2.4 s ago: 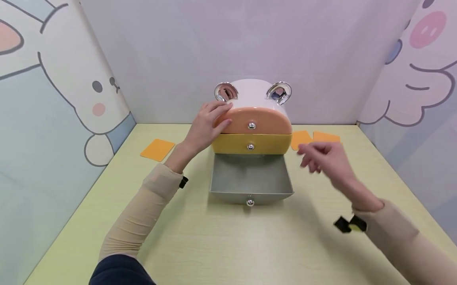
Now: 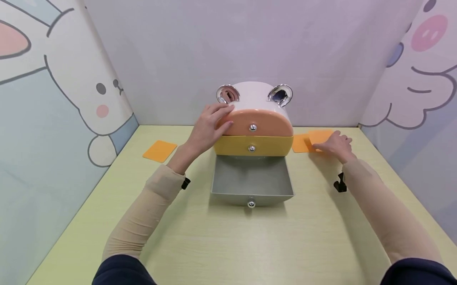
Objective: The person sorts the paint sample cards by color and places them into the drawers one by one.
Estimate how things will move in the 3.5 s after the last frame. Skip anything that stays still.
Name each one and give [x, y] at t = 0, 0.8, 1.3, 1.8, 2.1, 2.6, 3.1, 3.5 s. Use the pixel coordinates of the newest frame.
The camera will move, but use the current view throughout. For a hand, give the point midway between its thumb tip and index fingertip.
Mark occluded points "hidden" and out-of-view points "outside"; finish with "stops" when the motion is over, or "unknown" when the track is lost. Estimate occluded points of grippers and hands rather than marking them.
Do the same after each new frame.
orange paint sample card: [321, 139] [316, 140] [318, 151] [303, 162] [288, 168] [273, 172] [264, 173] [255, 184]
right hand: [329, 142] [323, 146] [324, 159] [310, 171] [296, 174] [279, 177] [271, 180] [272, 178]

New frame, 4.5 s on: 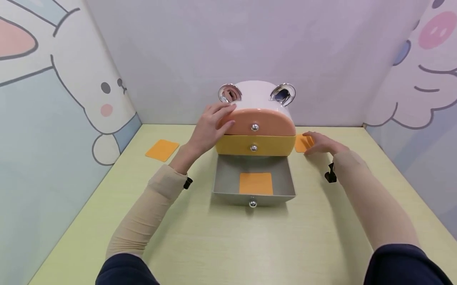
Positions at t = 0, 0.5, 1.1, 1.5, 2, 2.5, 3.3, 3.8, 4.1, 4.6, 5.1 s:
orange paint sample card: [305, 143] [307, 146] [307, 146] [308, 149] [310, 149] [312, 149] [314, 161] [305, 168] [289, 169] [269, 171] [261, 174]
right hand: [307, 145] [307, 146] [308, 145] [308, 145] [311, 146] [311, 147] [312, 162] [302, 170] [287, 173] [268, 175] [260, 179]

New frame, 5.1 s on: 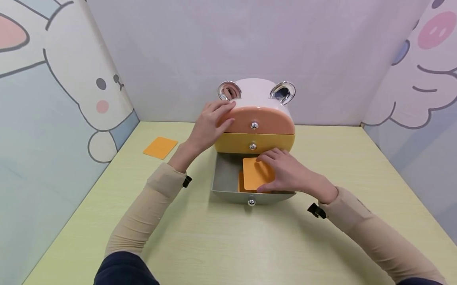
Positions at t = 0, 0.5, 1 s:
left hand: [235, 111] [235, 111] [226, 107]
right hand: [259, 178] [269, 151] [285, 114]

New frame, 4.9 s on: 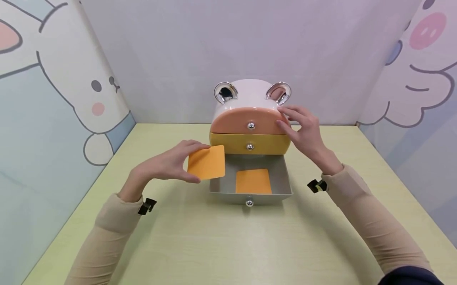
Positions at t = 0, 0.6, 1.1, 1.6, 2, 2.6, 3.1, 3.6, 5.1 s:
orange paint sample card: [206, 163] [232, 167] [244, 174] [245, 179] stops
gray drawer with silver knob: [250, 181] [250, 181] [250, 181] [250, 181] [250, 181] [250, 181] [251, 180] [251, 180] [250, 172]
left hand: [204, 166] [231, 170] [242, 177] [243, 178] [259, 206] [258, 215] [256, 206] [257, 205] [256, 189]

